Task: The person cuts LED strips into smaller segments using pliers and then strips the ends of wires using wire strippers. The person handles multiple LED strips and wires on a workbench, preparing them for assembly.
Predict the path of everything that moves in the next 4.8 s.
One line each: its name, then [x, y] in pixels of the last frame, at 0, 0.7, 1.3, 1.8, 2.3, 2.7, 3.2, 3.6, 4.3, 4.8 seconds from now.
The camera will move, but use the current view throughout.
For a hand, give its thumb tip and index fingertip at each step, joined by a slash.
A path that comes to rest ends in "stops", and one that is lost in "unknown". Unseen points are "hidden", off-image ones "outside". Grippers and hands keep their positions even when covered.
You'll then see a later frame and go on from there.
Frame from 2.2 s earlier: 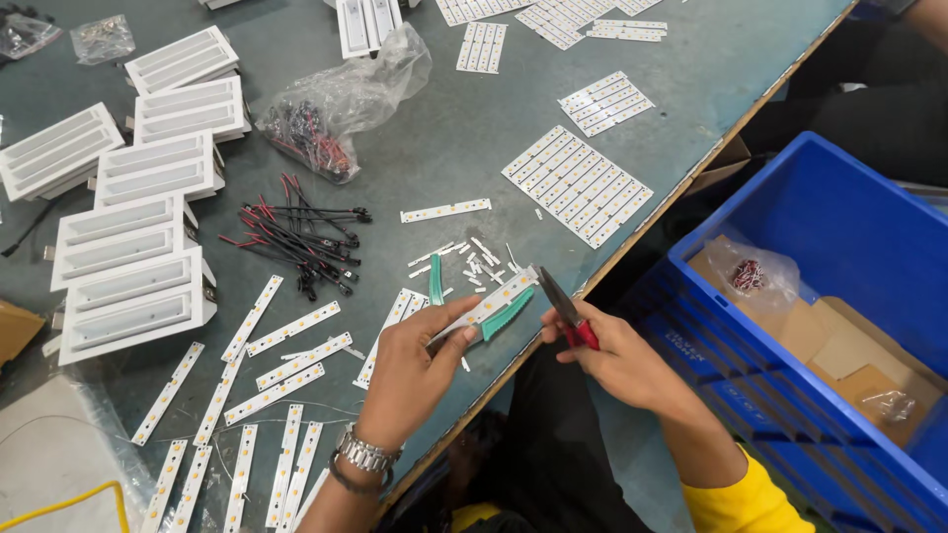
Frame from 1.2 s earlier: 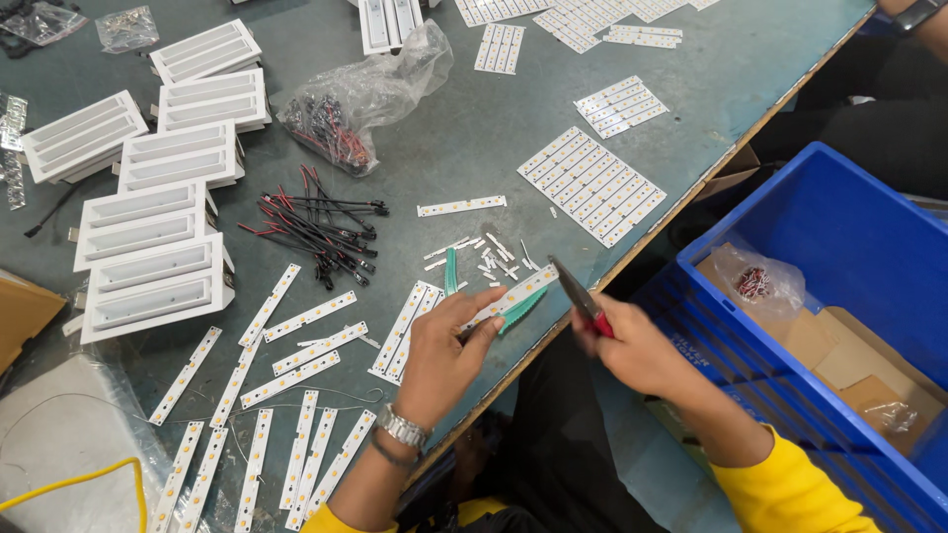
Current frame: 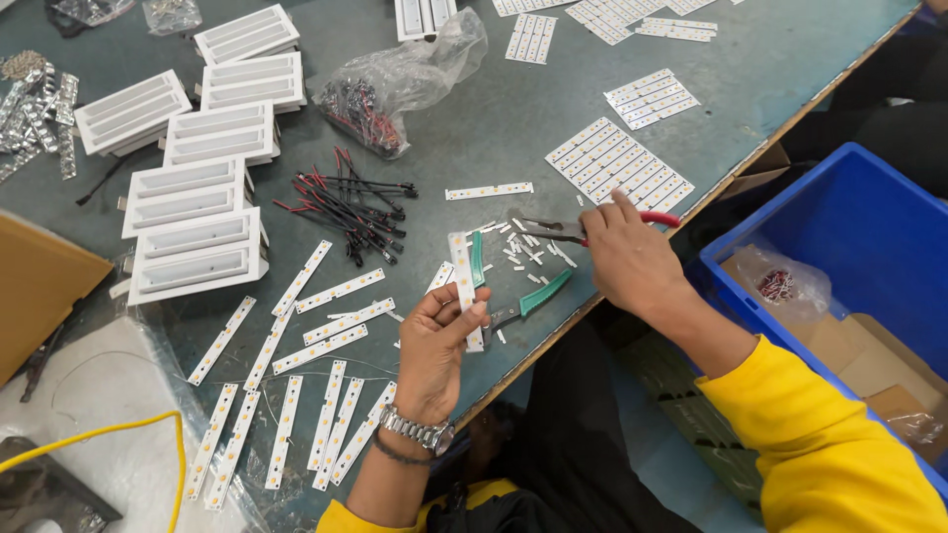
red-handled long-nose pliers: [581, 232] [662, 337] [645, 394] [629, 429] [612, 436] [610, 441] [619, 417] [604, 397] [611, 379] [571, 318]
single white LED strip: [465, 290] hidden hidden [554, 411] [538, 426] [536, 436] [549, 421] [541, 399] [510, 435] [292, 384]
left hand: [478, 307]/[471, 285] [526, 424]/[525, 397] [552, 419]/[536, 415] [541, 428]/[553, 403] [534, 443]/[538, 406] [533, 452]/[537, 415] [554, 438]/[552, 403] [541, 418]/[540, 387] [510, 453]/[512, 418] [294, 401]/[293, 375]
right hand: [602, 247]/[590, 217] [657, 391]/[631, 333] [648, 441]/[620, 389] [642, 471]/[607, 430] [631, 471]/[594, 444] [628, 475]/[593, 452] [644, 463]/[613, 440] [623, 436]/[600, 417] [630, 405]/[616, 394] [600, 360]/[537, 324]

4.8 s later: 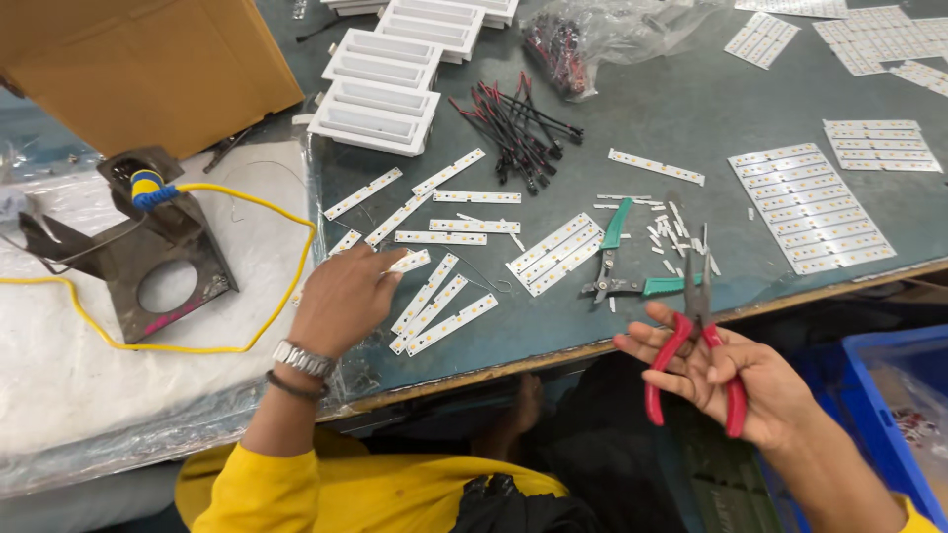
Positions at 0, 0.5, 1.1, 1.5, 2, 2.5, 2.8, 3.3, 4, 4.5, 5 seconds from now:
red-handled long-nose pliers: [696, 323] [705, 376] [782, 400] [755, 403] [683, 425] [662, 452] [660, 457] [664, 468] [666, 464] [654, 462] [741, 242]
single white LED strip: [393, 266] [478, 195] [441, 219] stops
single white LED strip: [656, 166] [656, 166] [658, 169] [680, 162] [632, 367] [598, 386] [595, 391] [594, 398] [588, 400] [569, 403] [547, 428]
left hand: [395, 276]/[402, 254] [471, 219]/[480, 200] [649, 174]/[643, 160] [660, 166]/[668, 150] [625, 381]/[635, 351] [595, 398]/[605, 372] [592, 402]/[604, 379] [593, 408]/[605, 385] [588, 411]/[597, 387] [567, 415]/[576, 389] [545, 442]/[544, 427]
right hand: [714, 378]/[651, 316] [720, 413]/[700, 366] [800, 429]/[759, 389] [748, 462]/[734, 394] [686, 480]/[656, 416] [663, 505]/[635, 451] [663, 513]/[636, 464] [667, 532]/[647, 491] [667, 518]/[652, 484] [656, 516]/[639, 481] [783, 266]/[770, 232]

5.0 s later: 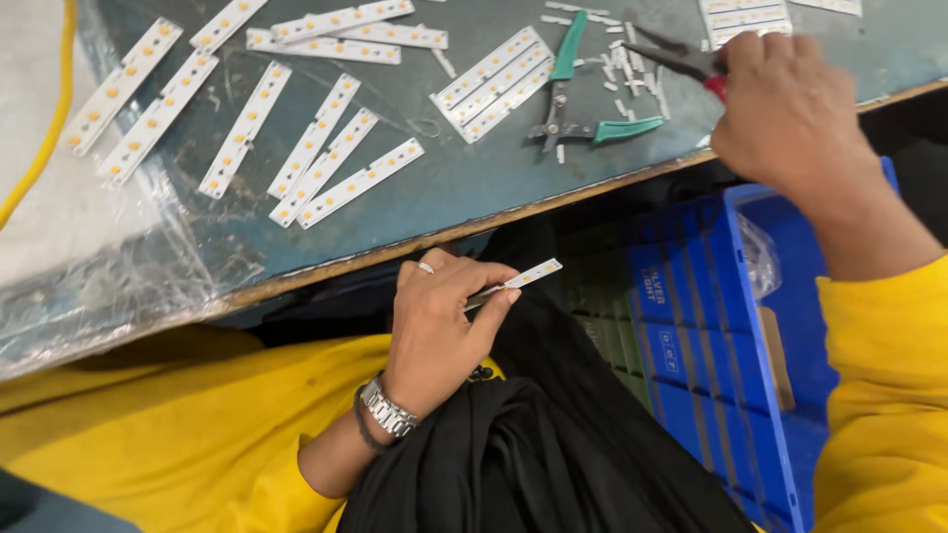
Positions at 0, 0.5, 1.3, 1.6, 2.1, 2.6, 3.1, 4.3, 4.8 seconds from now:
red-handled long-nose pliers: [708, 77] [587, 274] [568, 274] [575, 269] [570, 281] [596, 251] [652, 181] [688, 229] [653, 226]
single white LED strip: [511, 283] [476, 212] [483, 230] [489, 238] [489, 247] [520, 231] [500, 224] outside outside
panel of three joined LED strips: [493, 84] [493, 84] [493, 84] [493, 84] [493, 84] [493, 84] [493, 84] [493, 84] [504, 64]
left hand: [511, 296]/[510, 281] [475, 214]/[453, 203] [488, 233]/[468, 221] [431, 216]/[462, 194] [493, 237]/[501, 261] [519, 232]/[521, 256] [488, 222]/[515, 239] outside [521, 97]/[483, 47]
right hand: [743, 106]/[740, 66] [580, 327]/[559, 267] [558, 325]/[546, 288] [570, 307]/[558, 284] [573, 328]/[553, 301] [589, 282]/[584, 267] [658, 244]/[633, 204] [678, 268]/[658, 214] [641, 271]/[630, 217]

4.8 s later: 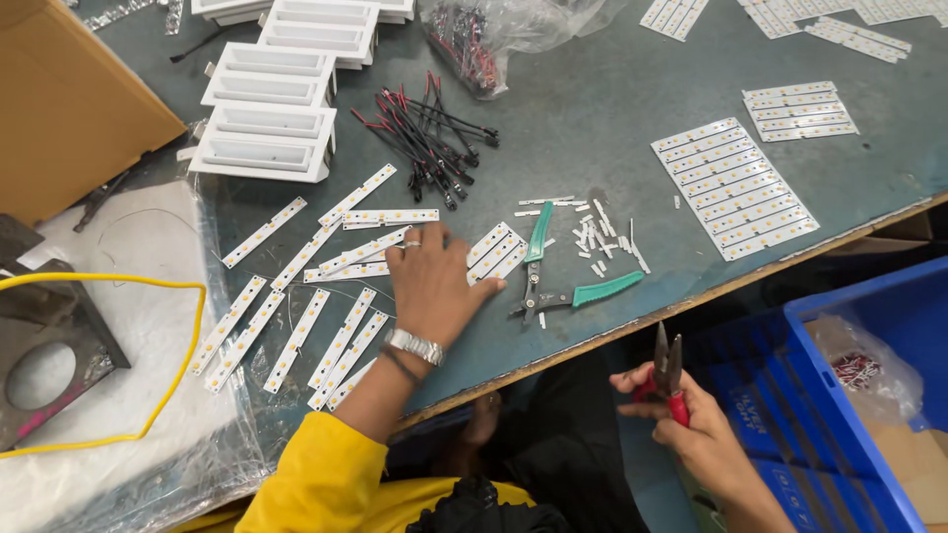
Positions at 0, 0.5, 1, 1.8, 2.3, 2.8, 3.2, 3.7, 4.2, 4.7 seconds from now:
red-handled long-nose pliers: [665, 385] [676, 399] [579, 481] [569, 491] [572, 490] [574, 493] [567, 489] [568, 492] [577, 506] [561, 458]
panel of three joined LED strips: [486, 259] [455, 271] [475, 461] [469, 473] [475, 473] [481, 488] [483, 488] [481, 491] [484, 495] [484, 484]
left hand: [500, 286]/[462, 254] [472, 284]/[451, 271] [467, 480]/[468, 450] [465, 490]/[465, 458] [469, 493]/[472, 463] [473, 495]/[498, 490] [475, 487]/[494, 497] [477, 496]/[492, 505] [478, 522]/[492, 513] [489, 513]/[490, 497]
right hand: [664, 437]/[637, 377] [664, 459]/[641, 396] outside/[552, 490] [583, 528]/[550, 500] [576, 512]/[565, 495] [579, 507]/[569, 495] [585, 520]/[561, 494] [579, 523]/[566, 503] outside [584, 477]/[574, 457]

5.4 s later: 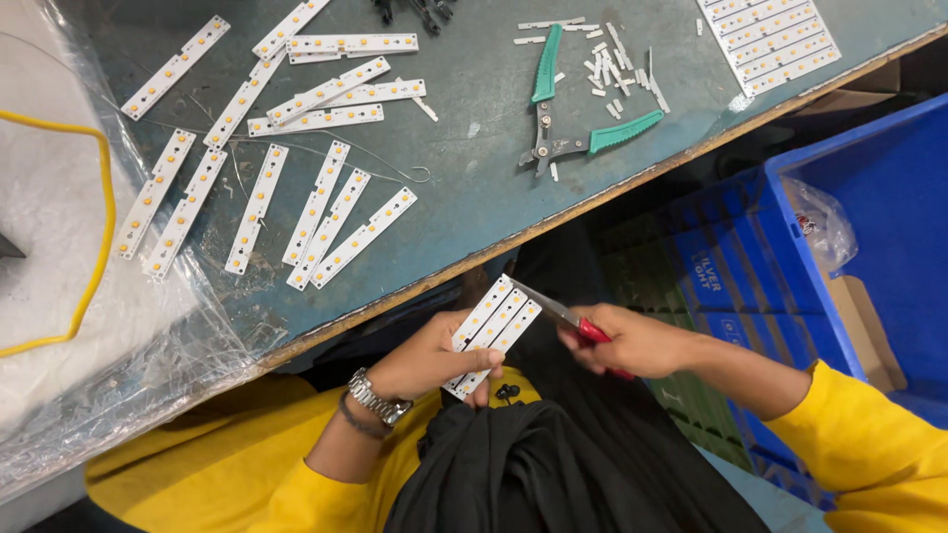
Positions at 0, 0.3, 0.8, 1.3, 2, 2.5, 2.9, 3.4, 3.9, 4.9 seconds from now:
red-handled long-nose pliers: [575, 321] [580, 318] [580, 325] [588, 307] [715, 35] [692, 230] [635, 273] [698, 242] [617, 241] [586, 293]
panel of three joined LED strips: [490, 336] [492, 337] [489, 341] [501, 348] [426, 332] [514, 260] [540, 232] [603, 306] [565, 356] [452, 336]
left hand: [498, 355]/[500, 350] [501, 358]/[505, 349] [493, 363]/[500, 356] [512, 366]/[517, 360] [447, 347]/[454, 338] [549, 283]/[518, 216] [587, 257]/[561, 211] [445, 285]/[587, 268] [569, 356]/[587, 360] [460, 373]/[472, 326]
right hand: [589, 360]/[575, 352] [595, 352]/[582, 344] [605, 371]/[581, 355] [613, 317]/[592, 299] [757, 67]/[748, 32] [672, 294]/[651, 243] [618, 276]/[612, 267] [664, 282]/[677, 253] [599, 290]/[601, 267] [612, 351]/[558, 307]

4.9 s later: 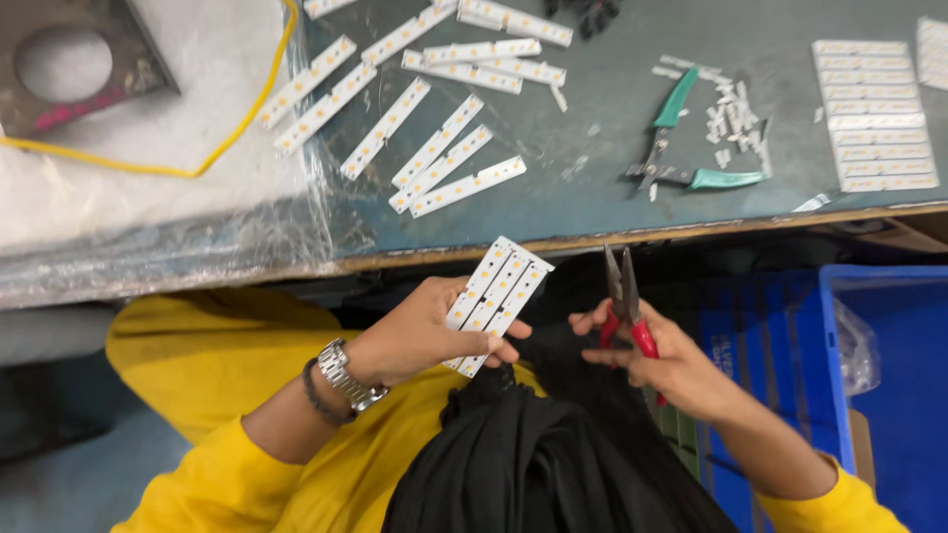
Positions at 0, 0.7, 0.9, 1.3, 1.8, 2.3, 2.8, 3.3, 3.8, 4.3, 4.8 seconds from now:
red-handled long-nose pliers: [627, 314] [605, 342] [597, 352] [595, 359] [599, 356] [605, 367] [613, 369] [629, 334] [617, 330] [614, 333] [620, 306]
panel of three joined LED strips: [496, 305] [508, 350] [504, 353] [503, 357] [512, 355] [516, 364] [525, 365] [547, 349] [528, 332] [518, 316] [520, 277]
left hand: [495, 339]/[515, 304] [513, 356]/[516, 368] [510, 361]/[514, 372] [509, 364]/[513, 374] [522, 376]/[522, 380] [529, 386]/[533, 380] [538, 383]/[543, 377] [566, 366]/[570, 359] [539, 351]/[545, 349] [525, 334]/[536, 336] [529, 297]/[538, 303]
right hand: [633, 376]/[596, 318] [628, 387]/[585, 351] [614, 398]/[583, 360] [616, 401]/[581, 367] [617, 376]/[592, 347] [607, 403]/[607, 394] [638, 422]/[612, 395] [649, 352]/[641, 329] [634, 349]/[623, 337] [630, 395]/[601, 362] [644, 373]/[614, 338]

